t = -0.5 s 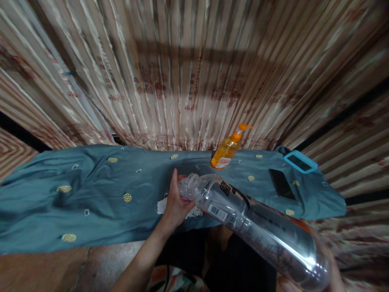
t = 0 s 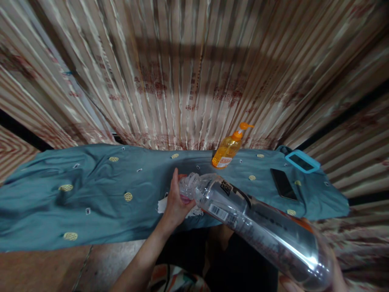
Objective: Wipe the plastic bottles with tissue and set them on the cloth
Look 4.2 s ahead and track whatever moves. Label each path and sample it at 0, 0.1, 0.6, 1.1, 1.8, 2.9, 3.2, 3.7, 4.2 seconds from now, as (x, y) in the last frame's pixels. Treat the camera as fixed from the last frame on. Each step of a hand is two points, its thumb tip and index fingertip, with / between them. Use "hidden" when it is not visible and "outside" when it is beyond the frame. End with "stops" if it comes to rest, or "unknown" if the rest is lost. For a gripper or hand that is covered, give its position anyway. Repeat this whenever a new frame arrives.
left hand: (197, 197)/(176, 168) (197, 197)/(176, 168) (197, 198)/(176, 168) (198, 197)/(176, 168) (198, 197)/(176, 168) (196, 197)/(176, 168) (196, 197)/(176, 168) (196, 197)/(176, 168) (194, 197)/(183, 174)

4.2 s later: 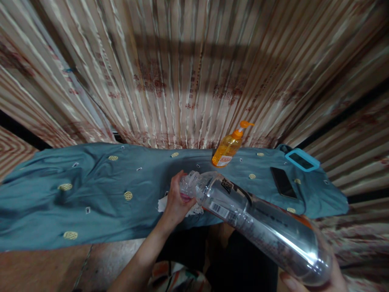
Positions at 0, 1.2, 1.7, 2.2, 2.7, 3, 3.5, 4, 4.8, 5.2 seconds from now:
large clear plastic bottle: (264, 227) (264, 226) (264, 221) (263, 219) (261, 216) (260, 213) (259, 208) (260, 209) stops
right hand: (278, 257)/(300, 223) (279, 259)/(301, 222) (284, 256)/(296, 229) (277, 260)/(296, 223) (285, 249)/(310, 222) (284, 249)/(301, 220) (288, 244)/(296, 220) unknown

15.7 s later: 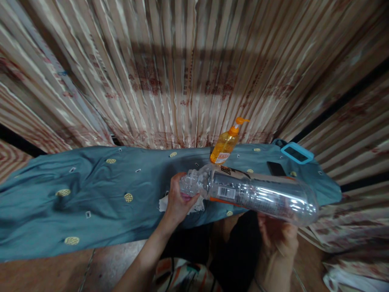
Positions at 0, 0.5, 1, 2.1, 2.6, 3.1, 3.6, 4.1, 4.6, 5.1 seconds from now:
right hand: (280, 216)/(281, 201) (278, 216)/(282, 204) (279, 217)/(285, 207) (278, 220)/(286, 207) (275, 218)/(286, 206) (274, 219)/(286, 207) (276, 219)/(287, 206) (278, 218)/(287, 205) stops

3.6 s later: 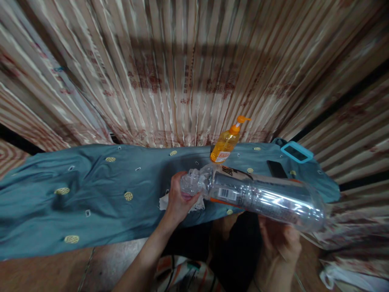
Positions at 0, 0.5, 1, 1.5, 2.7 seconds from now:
right hand: (277, 219)/(287, 206) (278, 218)/(288, 204) (278, 217)/(288, 203) (277, 218)/(289, 203) (280, 217)/(290, 192)

